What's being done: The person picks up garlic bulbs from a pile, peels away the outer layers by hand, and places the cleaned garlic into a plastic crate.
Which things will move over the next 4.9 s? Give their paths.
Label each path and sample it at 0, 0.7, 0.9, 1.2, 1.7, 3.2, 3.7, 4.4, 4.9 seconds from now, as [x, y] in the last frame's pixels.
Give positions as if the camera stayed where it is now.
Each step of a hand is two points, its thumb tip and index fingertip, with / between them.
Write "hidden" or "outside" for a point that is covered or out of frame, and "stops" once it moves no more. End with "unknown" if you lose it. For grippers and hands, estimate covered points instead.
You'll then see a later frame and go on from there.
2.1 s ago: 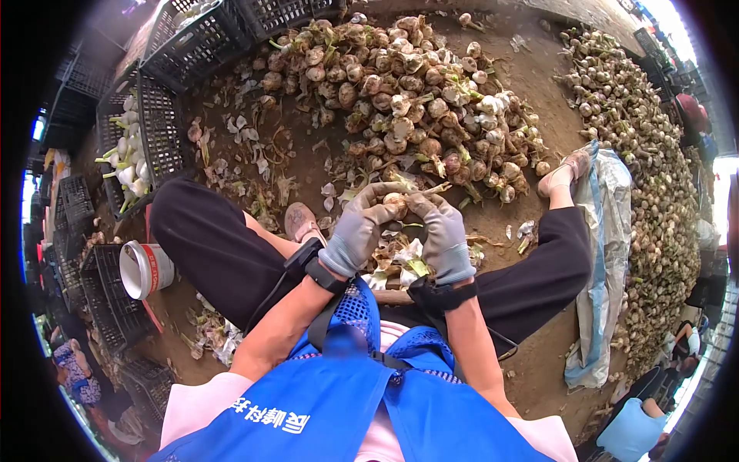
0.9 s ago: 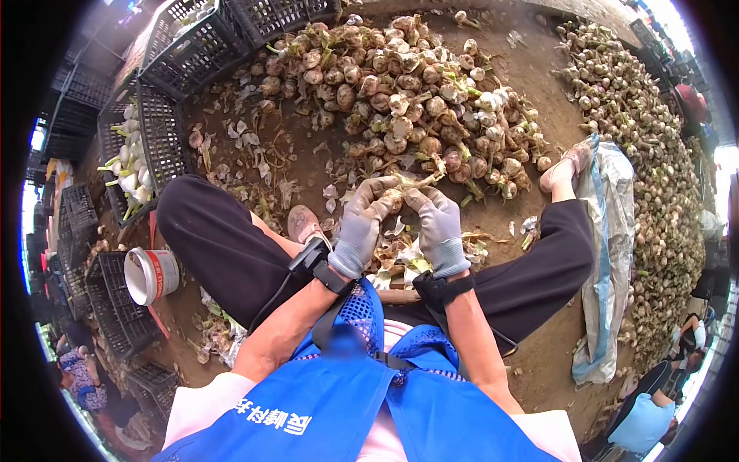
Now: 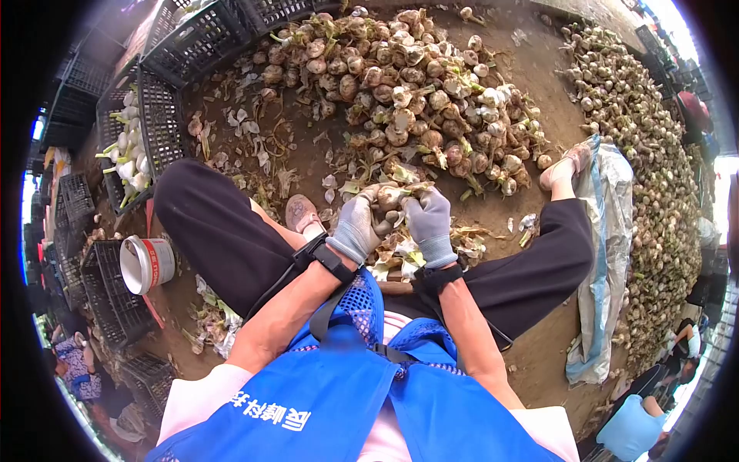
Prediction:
left hand: [371, 185]/[389, 184] [376, 184]/[389, 185] [385, 183]/[400, 184] [396, 195]/[403, 185] [383, 183]/[395, 179] [376, 181]/[389, 179] [379, 180]/[392, 178] [375, 187]/[388, 185] [358, 167]/[372, 180]
right hand: [407, 194]/[406, 194] [418, 198]/[411, 189] [429, 198]/[422, 188] [425, 198]/[414, 191] [426, 205]/[437, 170] [408, 196]/[409, 184] [405, 204]/[407, 184] [402, 200]/[401, 183] [407, 218]/[406, 202]

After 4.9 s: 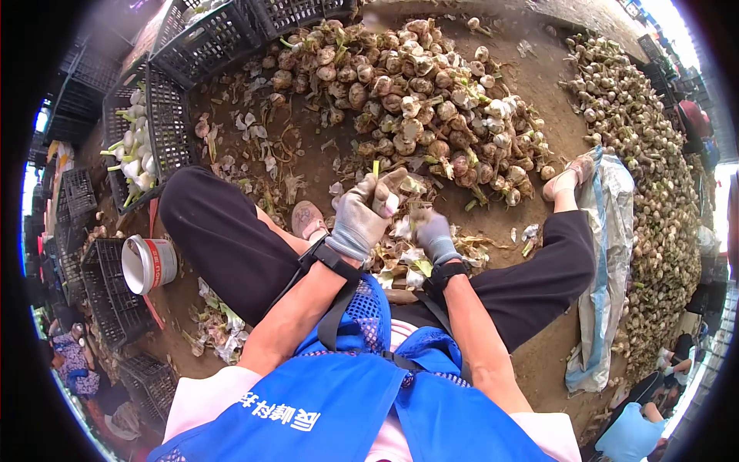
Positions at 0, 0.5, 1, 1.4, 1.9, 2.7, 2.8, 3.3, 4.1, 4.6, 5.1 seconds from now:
small garlic bulb with thin stem: [388, 202] [363, 213] hidden hidden hidden hidden hidden hidden hidden hidden hidden
garlic bulb with green stem: hidden hidden hidden hidden hidden [400, 200] [405, 200] [395, 207] [390, 209] [393, 209] [395, 217]
left hand: [369, 176]/[383, 190] [367, 201]/[374, 201] [340, 198]/[352, 200] [356, 186]/[368, 195] [341, 190]/[347, 191] [382, 192]/[387, 184] [389, 191]/[395, 182] [381, 193]/[393, 190] [372, 181]/[393, 190] [381, 185]/[387, 187] [382, 187]/[399, 191]
right hand: [413, 227]/[412, 212] [395, 212]/[391, 216] [343, 162]/[348, 164] [443, 277]/[444, 271] [390, 248]/[380, 233] [421, 188]/[416, 178] [430, 194]/[425, 185] [416, 201]/[412, 200] [413, 218]/[404, 207] [415, 216]/[409, 208] [430, 209]/[429, 205]

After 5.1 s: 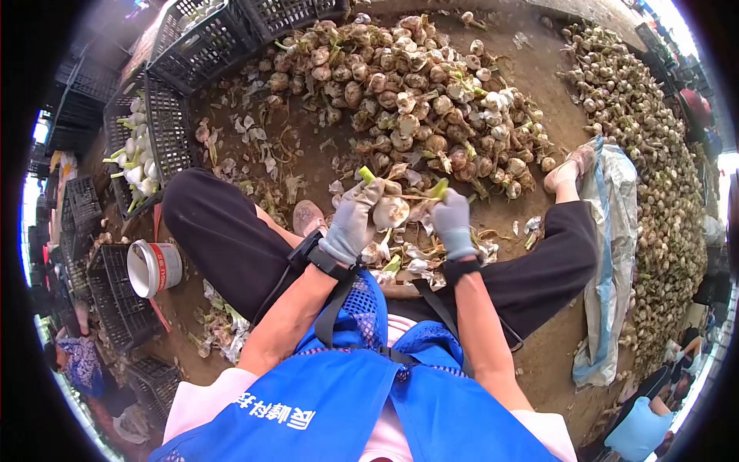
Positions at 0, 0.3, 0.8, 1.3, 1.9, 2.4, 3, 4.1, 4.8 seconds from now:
garlic bulb with green stem: [390, 211] [382, 211] [388, 212] [379, 212] [391, 211] [387, 210] [405, 207] hidden hidden
large garlic bulb with thick stem: hidden hidden hidden hidden hidden hidden hidden [436, 146] [403, 188]
left hand: [375, 182]/[393, 186] [379, 185]/[389, 190] [396, 194]/[386, 195] [379, 187]/[376, 189] [372, 185]/[383, 186] [372, 187]/[378, 182] [386, 243]/[389, 220] [389, 196]/[390, 194] [410, 197]/[407, 167]
right hand: [428, 203]/[427, 200] [397, 207]/[401, 195] [397, 215]/[401, 195] [411, 216]/[416, 193] [417, 223]/[410, 211] [380, 211]/[395, 179] [409, 205]/[403, 199] [450, 157]/[447, 154] [436, 185]/[429, 179]

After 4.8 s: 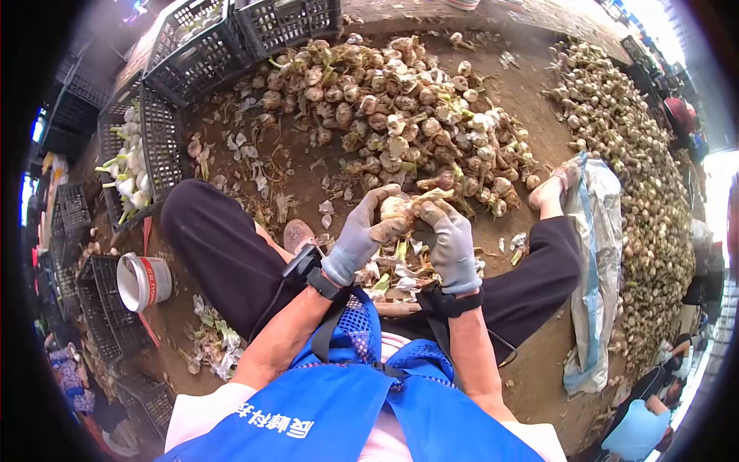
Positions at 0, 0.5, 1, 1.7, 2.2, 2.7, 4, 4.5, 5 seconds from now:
large garlic bulb with thick stem: [396, 210] [394, 218] [390, 223] [387, 226] [377, 227] [380, 228] [184, 123] hidden hidden
pinkish garlic bulb with green stem: [446, 180] [446, 180] [446, 180] [446, 180] [446, 180] [446, 180] hidden [440, 174] [394, 212]
left hand: [403, 219]/[399, 190] [400, 216]/[396, 196] [373, 198]/[387, 212] [370, 201]/[389, 209] [367, 198]/[376, 204] [365, 195]/[384, 202] [329, 227]/[337, 227] [359, 210]/[370, 220] [391, 203]/[399, 193]
right hand: [427, 207]/[420, 201] [423, 218]/[416, 211] [411, 221]/[406, 214] [415, 240]/[405, 236] [411, 241]/[405, 234] [396, 240]/[400, 220] [218, 140]/[212, 132] [430, 181]/[430, 177] [422, 202]/[414, 202]

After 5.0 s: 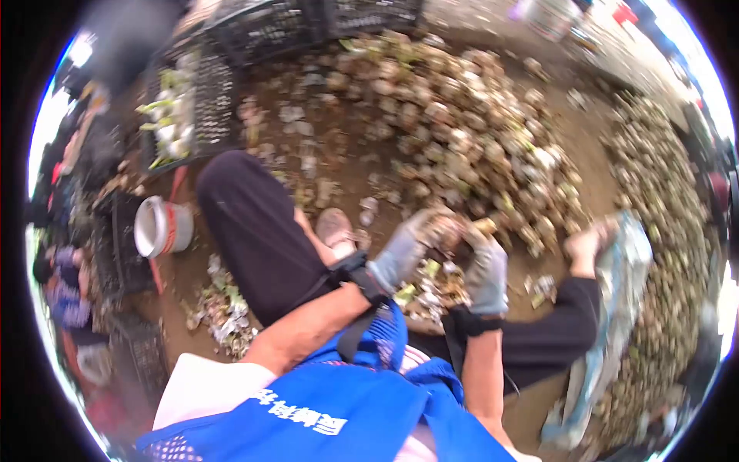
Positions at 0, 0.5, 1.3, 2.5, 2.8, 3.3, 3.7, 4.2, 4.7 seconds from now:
pinkish garlic bulb with green stem: [445, 232] [449, 245] [452, 245] [428, 240] [429, 247] [430, 242] [433, 244] [409, 232] [367, 214]
left hand: [446, 224]/[454, 215] [439, 227]/[453, 222] [452, 240]/[447, 217] [421, 209]/[439, 217] [430, 223]/[432, 220] [423, 215]/[427, 211] [432, 223]/[433, 216] [400, 205]/[423, 208] [367, 206]/[376, 204]
right hand: [474, 230]/[466, 227] [468, 250]/[464, 237] [462, 252]/[455, 246] [446, 263]/[460, 235] [438, 253]/[443, 251] [447, 240]/[446, 231] [445, 249]/[449, 231] [432, 262]/[437, 229] [392, 238]/[394, 203]

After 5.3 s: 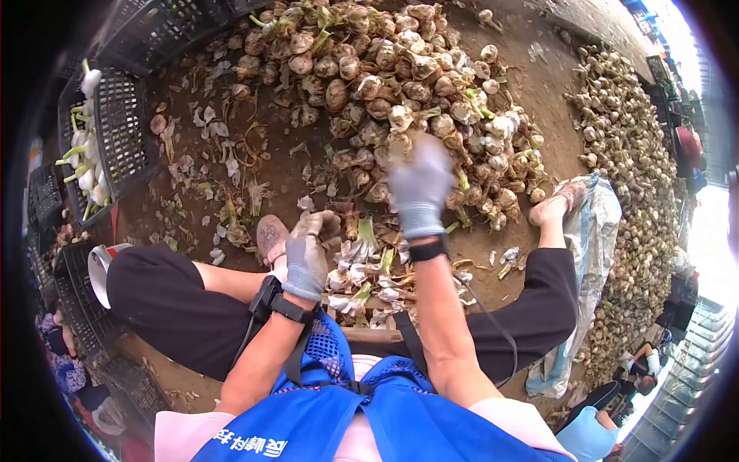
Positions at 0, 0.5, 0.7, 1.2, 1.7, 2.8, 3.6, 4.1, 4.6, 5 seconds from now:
garlic bulb with thick green stem: hidden [409, 218] [399, 243] [386, 259] [388, 261] [376, 273] [358, 235] [362, 250] [81, 321] hidden
left hand: [319, 218]/[328, 216] [384, 227]/[394, 214] [396, 247]/[407, 224] [382, 259]/[385, 239] [389, 267]/[391, 238] [386, 272]/[393, 257] [333, 221]/[341, 221] [342, 231]/[344, 226] [59, 316]/[63, 294] [228, 235]/[225, 227]
right hand: [394, 155]/[411, 137] [458, 215]/[450, 205] [451, 244]/[446, 228] [418, 267]/[410, 258] [411, 271]/[406, 255] [399, 279]/[391, 269] [440, 316]/[416, 291] [381, 264]/[387, 251] [374, 241]/[370, 232] [385, 262]/[388, 255]

